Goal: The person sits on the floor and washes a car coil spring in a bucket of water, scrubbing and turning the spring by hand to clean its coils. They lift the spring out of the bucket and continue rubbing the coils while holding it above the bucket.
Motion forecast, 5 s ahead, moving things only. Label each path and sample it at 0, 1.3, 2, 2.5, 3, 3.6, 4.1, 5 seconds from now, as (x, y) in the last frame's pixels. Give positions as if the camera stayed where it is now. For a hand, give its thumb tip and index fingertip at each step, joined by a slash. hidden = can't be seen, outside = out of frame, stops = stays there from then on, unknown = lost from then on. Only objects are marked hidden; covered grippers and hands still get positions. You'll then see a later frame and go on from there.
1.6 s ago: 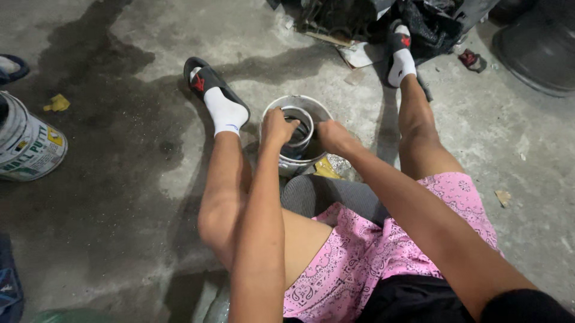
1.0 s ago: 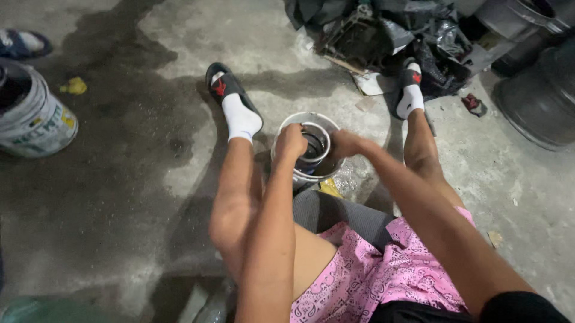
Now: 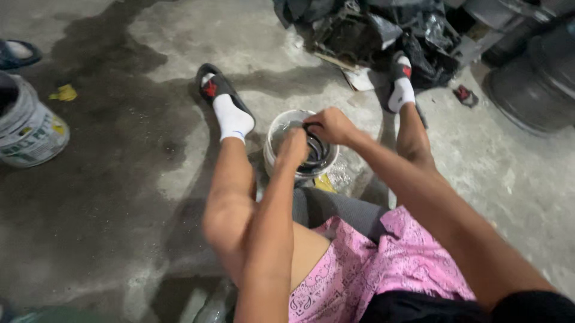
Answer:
black and blue coil spring: (311, 151) (313, 154) (312, 152) (316, 153) (315, 154) (310, 155) (306, 152) (299, 158)
small black piece of sandpaper: (308, 127) (330, 143) (337, 169) (335, 155) (328, 138) (317, 135) (321, 137) hidden
left hand: (308, 145)/(305, 136) (312, 133)/(316, 130) (311, 132)/(315, 130) (317, 134)/(317, 134) (314, 133)/(315, 134) (309, 135)/(314, 133) (303, 136)/(305, 134) (294, 136)/(294, 132)
right hand: (306, 129)/(302, 121) (320, 142)/(327, 147) (333, 160)/(330, 169) (331, 146)/(328, 155) (323, 136)/(330, 139) (318, 136)/(325, 140) (310, 139)/(320, 143) (313, 147)/(319, 155)

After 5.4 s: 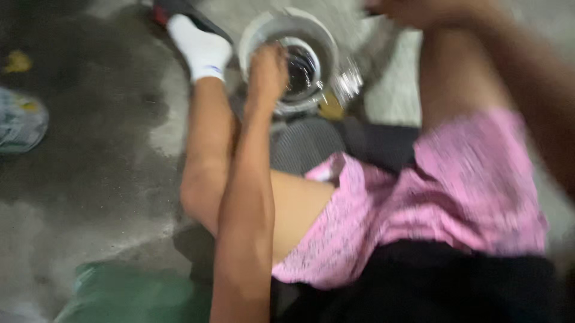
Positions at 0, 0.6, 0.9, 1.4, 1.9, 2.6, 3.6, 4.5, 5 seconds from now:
black and blue coil spring: (295, 72) (290, 74) (276, 76) (288, 57) (287, 58) (281, 62) (283, 65) (265, 57) (268, 77)
small black piece of sandpaper: hidden (312, 55) (313, 49) (314, 39) (316, 29) (304, 52) (306, 50) (303, 51) (301, 51)
left hand: (287, 50)/(283, 48) (297, 62)/(272, 35) (264, 51)/(258, 56) (276, 32)/(276, 30) (274, 26)/(282, 29) (274, 52)/(258, 46) (305, 81)/(302, 83) (228, 50)/(235, 69) (175, 57)/(196, 76)
right hand: (371, 17)/(370, 22) (333, 60)/(334, 60) (298, 85)/(303, 88) (333, 68)/(331, 69) (317, 25)/(318, 21) (310, 61)/(300, 45) (310, 46)/(294, 49) (308, 83)/(301, 78) (301, 49)/(298, 63)

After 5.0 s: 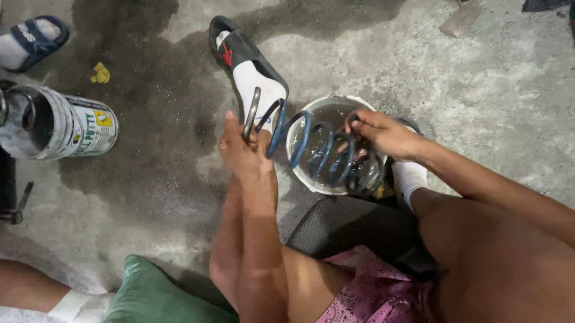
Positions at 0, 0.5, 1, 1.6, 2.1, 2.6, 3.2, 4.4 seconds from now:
black and blue coil spring: (313, 146) (324, 122) (299, 153) (295, 103) (273, 123) (263, 132) (280, 139) (294, 111)
small black piece of sandpaper: (353, 121) (386, 77) (313, 58) (345, 36) (316, 58) (293, 92) (390, 109) (395, 91)
left hand: (229, 118)/(244, 138) (242, 106)/(256, 110) (300, 108)/(297, 91) (293, 117)/(281, 94) (303, 129)/(282, 86) (325, 157)/(302, 104) (330, 170)/(301, 110) (321, 137)/(290, 93)
right hand: (354, 120)/(347, 132) (385, 67)/(371, 78) (310, 62)/(298, 79) (353, 26)/(341, 41) (321, 57)/(307, 74) (307, 94)/(288, 111) (393, 106)/(381, 102) (397, 99)/(397, 89)

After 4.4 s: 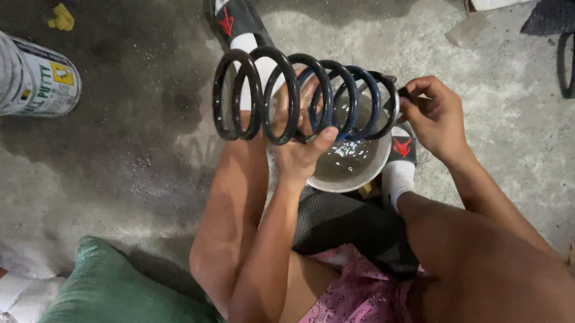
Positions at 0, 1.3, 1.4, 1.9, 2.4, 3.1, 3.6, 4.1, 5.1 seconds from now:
black and blue coil spring: (305, 99) (334, 87) (334, 87) (339, 88) (340, 92) (342, 92) (346, 93) (345, 92) (339, 93)
small black piece of sandpaper: (401, 92) (403, 82) (403, 81) (404, 79) (413, 83) (415, 90) hidden hidden (415, 87)
left hand: (333, 131)/(301, 77) (362, 114)/(333, 65) (364, 114)/(332, 64) (376, 119)/(352, 109) (377, 124)/(355, 125) (381, 128)/(359, 128) (386, 131)/(365, 128) (385, 132)/(368, 121) (376, 130)/(352, 125)
right hand: (401, 101)/(403, 91) (392, 119)/(384, 105) (397, 113)/(396, 102) (383, 110)/(382, 93) (391, 119)/(383, 96) (406, 114)/(405, 104) (385, 94)/(389, 92) (374, 108)/(376, 101) (376, 101)/(377, 103)

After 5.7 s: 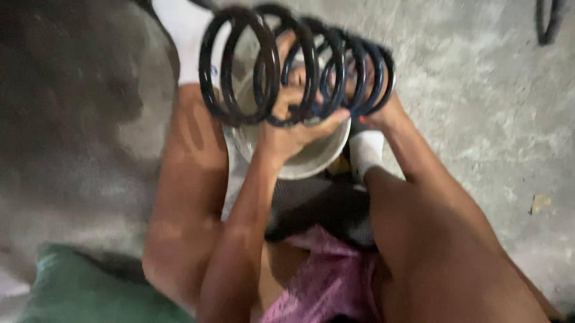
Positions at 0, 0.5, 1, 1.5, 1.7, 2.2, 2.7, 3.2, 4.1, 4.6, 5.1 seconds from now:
black and blue coil spring: (296, 69) (309, 69) (301, 69) (292, 69) (298, 65) (301, 73) (307, 83) (304, 96) (292, 85) (294, 83) (298, 84)
small black piece of sandpaper: (383, 52) (381, 54) (379, 56) (377, 57) (382, 55) (382, 57) (385, 71) (378, 70) (375, 64) (375, 64) (379, 69)
left hand: (345, 112)/(324, 105) (358, 115)/(326, 70) (350, 111)/(327, 101) (336, 112)/(307, 104) (337, 111)/(311, 105) (343, 117)/(318, 109) (354, 130)/(340, 108) (345, 136)/(330, 104) (331, 124)/(304, 111) (334, 120)/(310, 101) (339, 125)/(312, 117)
right hand: (338, 77)/(340, 73) (337, 75)/(339, 50) (331, 72)/(337, 48) (334, 72)/(337, 67) (339, 61)/(337, 59) (342, 69)/(345, 67) (340, 97)/(341, 86) (334, 99)/(333, 76) (340, 91)/(345, 96) (356, 68)/(362, 68) (355, 69)/(358, 72)

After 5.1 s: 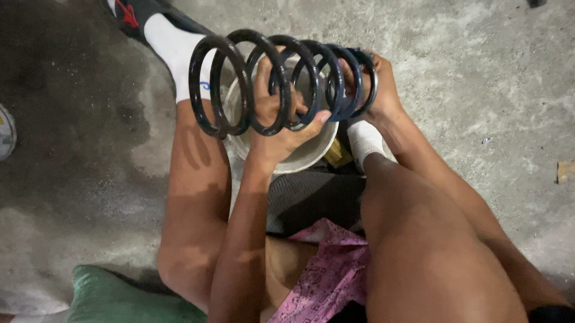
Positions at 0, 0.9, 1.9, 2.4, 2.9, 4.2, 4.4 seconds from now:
black and blue coil spring: (281, 83) (283, 87) (287, 83) (297, 83) (297, 109) (295, 122) (295, 123)
small black piece of sandpaper: (363, 57) (365, 60) (362, 55) (376, 57) hidden (355, 75) (359, 74)
left hand: (327, 116)/(300, 112) (328, 116)/(309, 115) (332, 110)/(308, 111) (343, 116)/(327, 116) (341, 137)/(323, 113) (314, 136)/(291, 83) (317, 136)/(291, 81)
right hand: (340, 62)/(344, 64) (326, 88)/(324, 79) (328, 81)/(328, 80) (339, 75)/(333, 72) (340, 97)/(342, 84) (337, 90)/(339, 85) (340, 81)/(340, 72)

